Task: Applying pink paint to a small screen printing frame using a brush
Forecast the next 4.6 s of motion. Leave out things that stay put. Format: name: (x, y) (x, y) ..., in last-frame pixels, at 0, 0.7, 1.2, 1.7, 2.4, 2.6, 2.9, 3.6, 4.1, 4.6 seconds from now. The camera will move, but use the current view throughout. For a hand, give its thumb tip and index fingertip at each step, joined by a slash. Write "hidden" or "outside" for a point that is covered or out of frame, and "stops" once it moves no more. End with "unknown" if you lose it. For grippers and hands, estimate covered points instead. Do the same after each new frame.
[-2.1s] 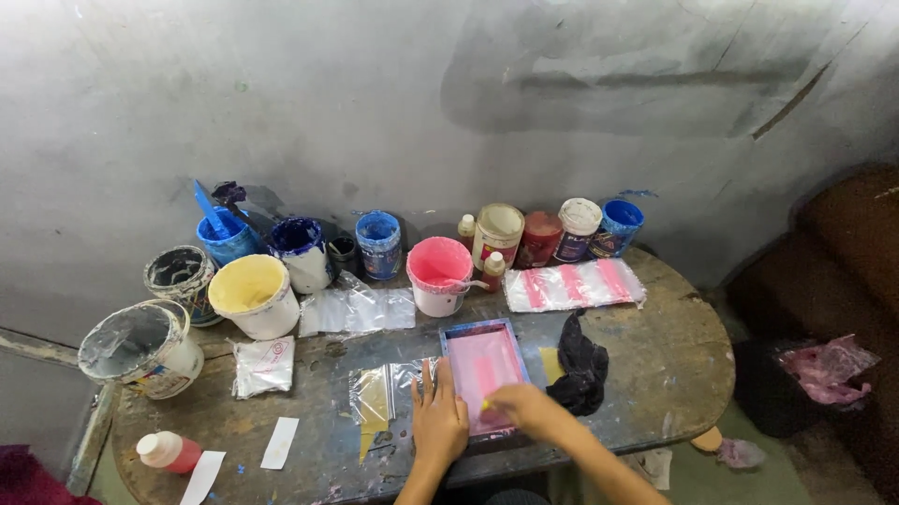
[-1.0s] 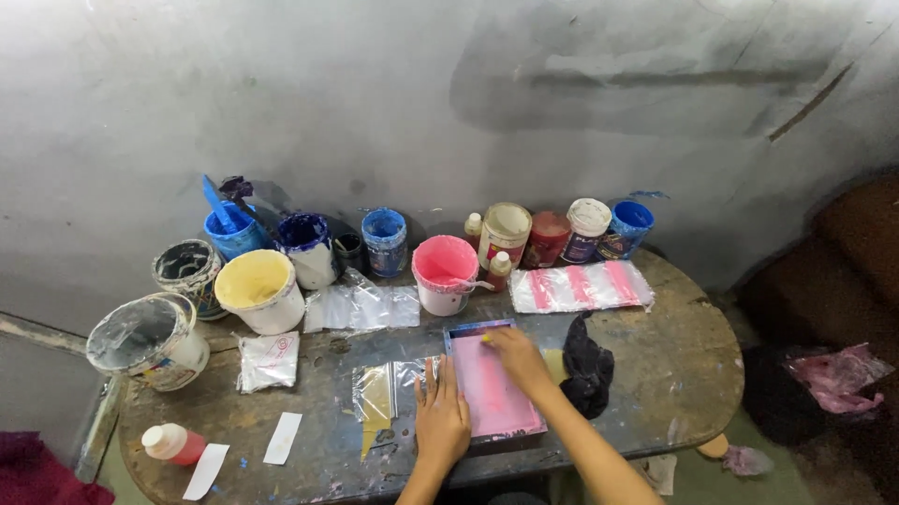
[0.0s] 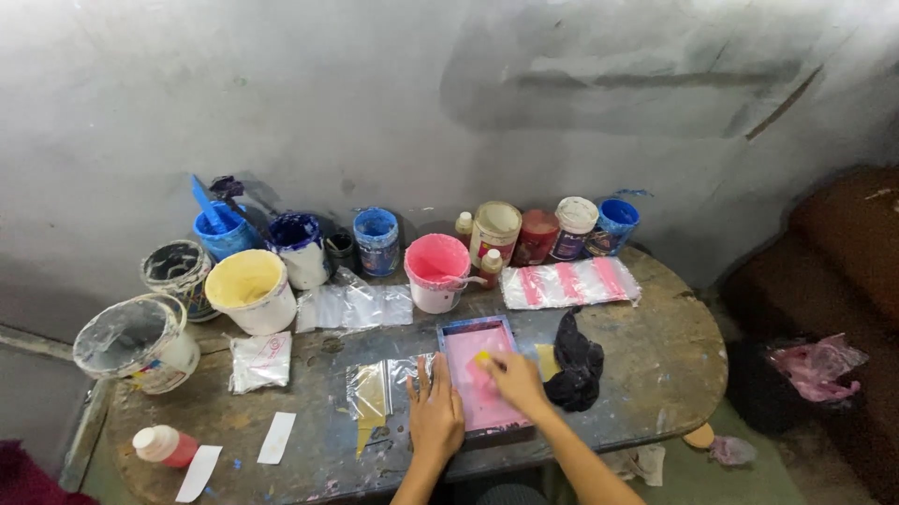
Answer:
small yellow squeegee: (483, 358) (477, 395) (480, 329) (480, 367) (458, 332) (461, 353) (471, 400) (481, 364) (487, 334) (502, 385)
right hand: (483, 362)/(479, 357) (484, 401)/(477, 397) (488, 332)/(472, 330) (497, 372)/(478, 367) (469, 342)/(454, 338) (478, 358)/(459, 352) (483, 406)/(472, 396) (492, 368)/(479, 366) (496, 336)/(484, 337) (512, 391)/(501, 384)

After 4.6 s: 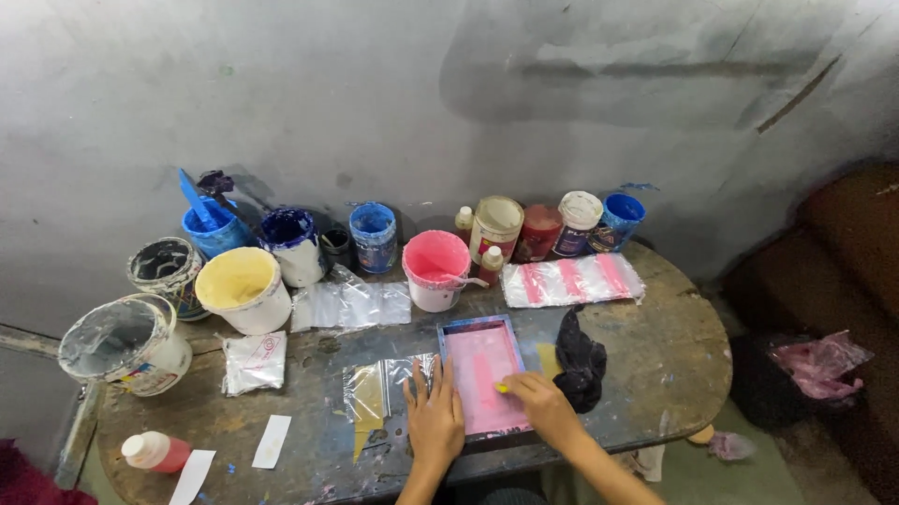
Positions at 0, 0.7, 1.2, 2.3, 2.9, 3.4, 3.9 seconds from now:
small yellow squeegee: (503, 387) (510, 413) (475, 412) (486, 376) (474, 389) (526, 452) (550, 444)
left hand: (455, 392)/(447, 357) (455, 393)/(448, 357) (456, 395)/(449, 357) (452, 390)/(434, 365) (451, 391)/(436, 365) (441, 388)/(428, 363) (432, 402)/(425, 370)
right hand: (513, 394)/(502, 387) (511, 416)/(505, 416) (472, 412)/(486, 419) (488, 369)/(502, 375) (469, 372)/(482, 382) (510, 436)/(508, 422) (524, 403)/(535, 405)

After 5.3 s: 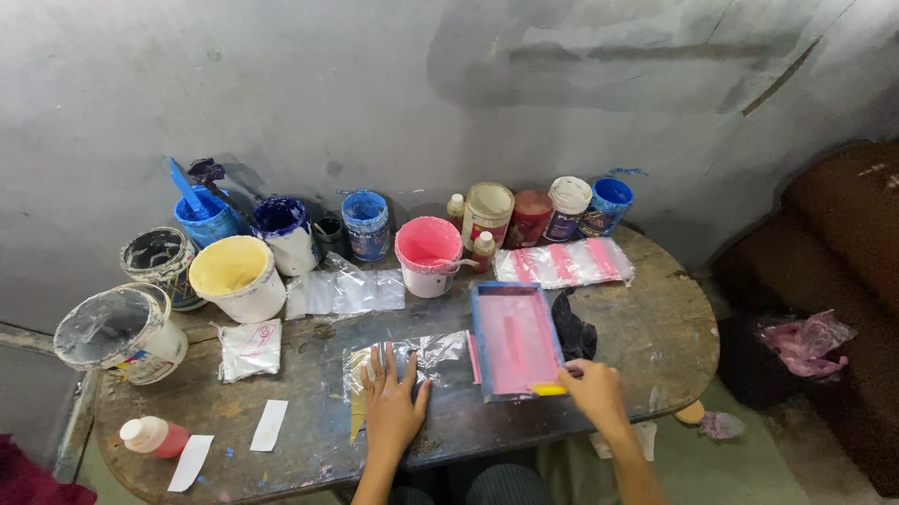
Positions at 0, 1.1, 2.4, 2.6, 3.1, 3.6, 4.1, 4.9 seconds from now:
blue screen printing frame with pink mesh: (517, 341) (416, 361) (428, 363) stops
black cloth rag: (575, 331) (575, 331) (575, 331) (564, 333) (541, 374) (532, 371) stops
left hand: (429, 383)/(413, 353) (372, 390)/(359, 370) stops
right hand: (559, 373)/(565, 368) (460, 388)/(464, 395) (474, 377)/(486, 394) (552, 346)/(563, 330) (515, 415)/(524, 405) (486, 388)/(503, 389) (505, 392)/(497, 382) (503, 399)/(484, 383)

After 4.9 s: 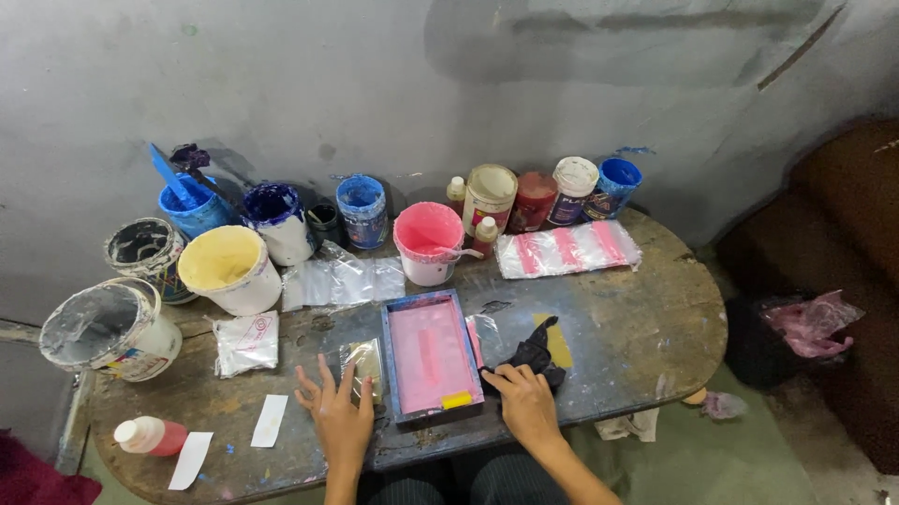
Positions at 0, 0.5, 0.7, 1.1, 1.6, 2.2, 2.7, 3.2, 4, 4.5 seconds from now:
black cloth rag: (531, 359) (530, 358) (529, 358) (531, 358) (528, 356) (533, 357) (566, 360) (504, 381) stops
left hand: (368, 381)/(355, 363) (367, 381)/(356, 364) (367, 382)/(355, 363) (367, 381)/(354, 363) (370, 381)/(358, 363) (387, 386)/(379, 381) (377, 382)/(370, 383) (396, 386)/(375, 404) (396, 386)/(383, 401) (402, 390)/(378, 385)
right hand: (506, 389)/(486, 373) (508, 395)/(485, 379) (508, 395)/(483, 377) (516, 394)/(495, 369) (509, 395)/(484, 372) (502, 390)/(482, 370) (542, 378)/(522, 362) (512, 375)/(500, 346) (516, 377)/(507, 347) (518, 376)/(507, 345)

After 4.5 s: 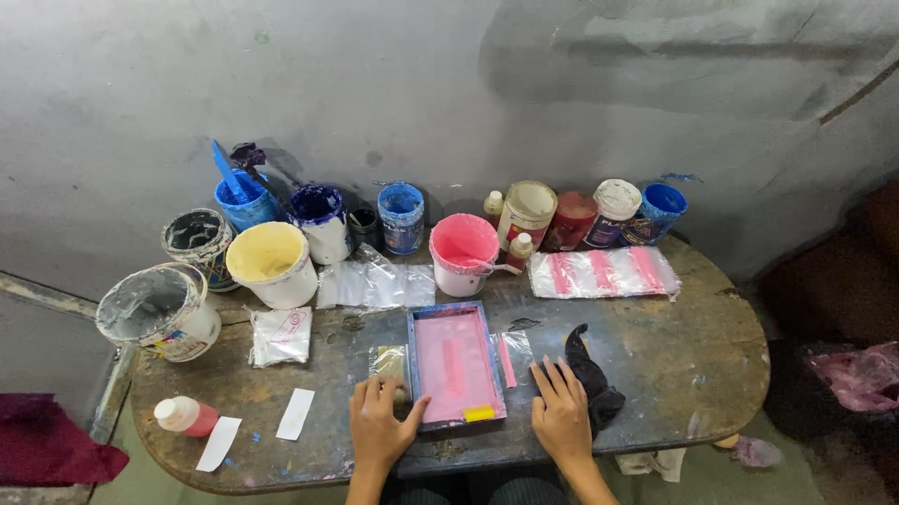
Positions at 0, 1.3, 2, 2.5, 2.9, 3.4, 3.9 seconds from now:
small yellow squeegee: (479, 414) (479, 414) (479, 414) (479, 414) (479, 414) (475, 415) (459, 367)
thin paint brush with pink tip: (493, 267) (546, 294) (522, 396) (555, 377) (508, 264) (498, 267) (498, 267)
left hand: (426, 399)/(402, 392) (449, 428)/(410, 363) stops
right hand: (543, 398)/(534, 366) (571, 315)/(562, 307) (539, 407)/(526, 403) (571, 385)/(557, 385) (509, 272)/(506, 265) (475, 438)/(473, 414) (457, 367)/(457, 376)

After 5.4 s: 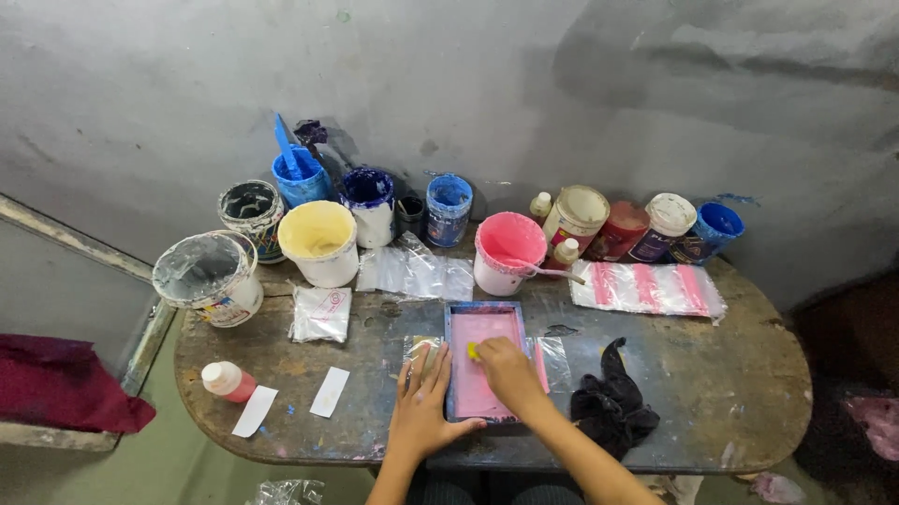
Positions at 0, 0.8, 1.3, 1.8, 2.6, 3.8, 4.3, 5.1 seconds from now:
small yellow squeegee: (473, 351) (492, 331) (484, 347) (483, 350) (482, 339) (489, 353) (486, 361) (482, 332)
left hand: (484, 424)/(448, 352) (484, 424)/(447, 352) (485, 423)/(447, 353) (483, 424)/(448, 353) (484, 423)/(447, 352) (484, 423)/(448, 352) (483, 422)/(448, 352) (447, 333)/(439, 309)
right hand: (474, 358)/(479, 360) (490, 331)/(500, 343) (485, 349)/(489, 352) (490, 355)/(480, 349) (486, 345)/(478, 344) (499, 354)/(488, 356) (482, 365)/(484, 368) (482, 333)/(480, 331)

